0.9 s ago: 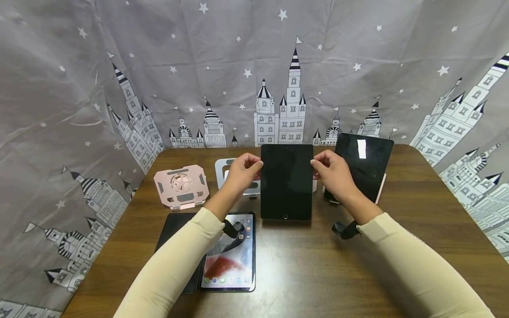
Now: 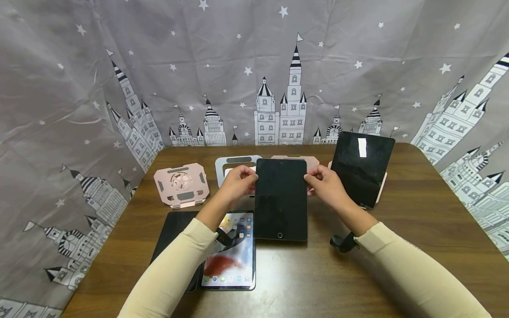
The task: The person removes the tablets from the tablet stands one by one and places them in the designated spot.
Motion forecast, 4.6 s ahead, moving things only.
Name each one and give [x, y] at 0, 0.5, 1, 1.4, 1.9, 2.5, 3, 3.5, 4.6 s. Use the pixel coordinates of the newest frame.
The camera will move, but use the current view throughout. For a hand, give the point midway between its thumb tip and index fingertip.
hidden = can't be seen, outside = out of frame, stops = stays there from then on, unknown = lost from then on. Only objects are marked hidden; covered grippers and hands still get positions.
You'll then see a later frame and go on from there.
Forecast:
black tablet: [281, 200] [280, 208] [280, 218] [281, 225] [282, 233] [283, 240] [284, 245] stops
left hand: [257, 177] [256, 186] [255, 195] [256, 201] [256, 209] [259, 216] [259, 220] stops
right hand: [307, 178] [306, 186] [306, 195] [306, 202] [307, 209] [309, 217] [309, 221] [309, 222] [309, 225]

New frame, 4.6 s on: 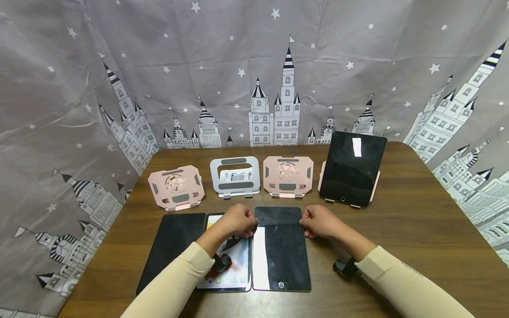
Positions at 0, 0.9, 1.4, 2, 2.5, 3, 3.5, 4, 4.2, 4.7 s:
left hand: [255, 224] [255, 224] [256, 225] [256, 223] [255, 223] [256, 224] [268, 214] [287, 187] [295, 180] [315, 165]
right hand: [304, 225] [303, 225] [304, 225] [304, 225] [302, 227] [301, 229] [315, 220] [347, 202] [361, 196] [381, 180]

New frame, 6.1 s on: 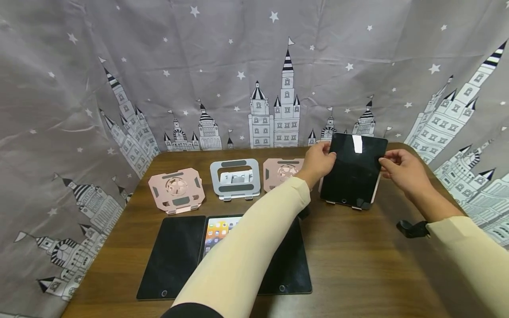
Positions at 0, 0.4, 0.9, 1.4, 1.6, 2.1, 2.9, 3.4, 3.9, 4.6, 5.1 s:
black tablet: [352, 169] [353, 169] [354, 171] [355, 172] [356, 173] [355, 176] [349, 194] [346, 202] [344, 209] [340, 211] [338, 220]
left hand: [335, 147] [334, 147] [334, 147] [334, 150] [335, 150] [334, 154] [324, 172] [320, 180] [319, 185] [315, 186] [312, 194]
right hand: [385, 156] [385, 156] [389, 157] [391, 160] [392, 160] [392, 162] [383, 174] [377, 182] [375, 186] [371, 190] [367, 197]

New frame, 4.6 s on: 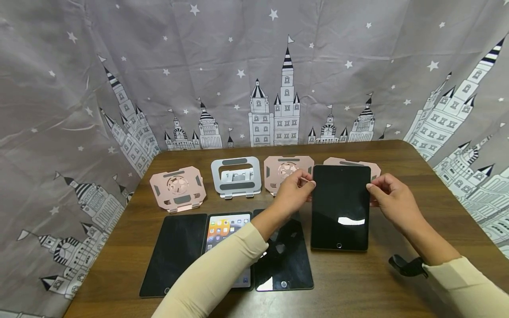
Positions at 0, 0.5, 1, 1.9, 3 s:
black tablet: [340, 208] [339, 217] [337, 229] [336, 239] [334, 246]
left hand: [316, 183] [313, 191] [309, 204] [305, 216] [302, 223]
right hand: [371, 187] [367, 194] [361, 205] [356, 215] [353, 223]

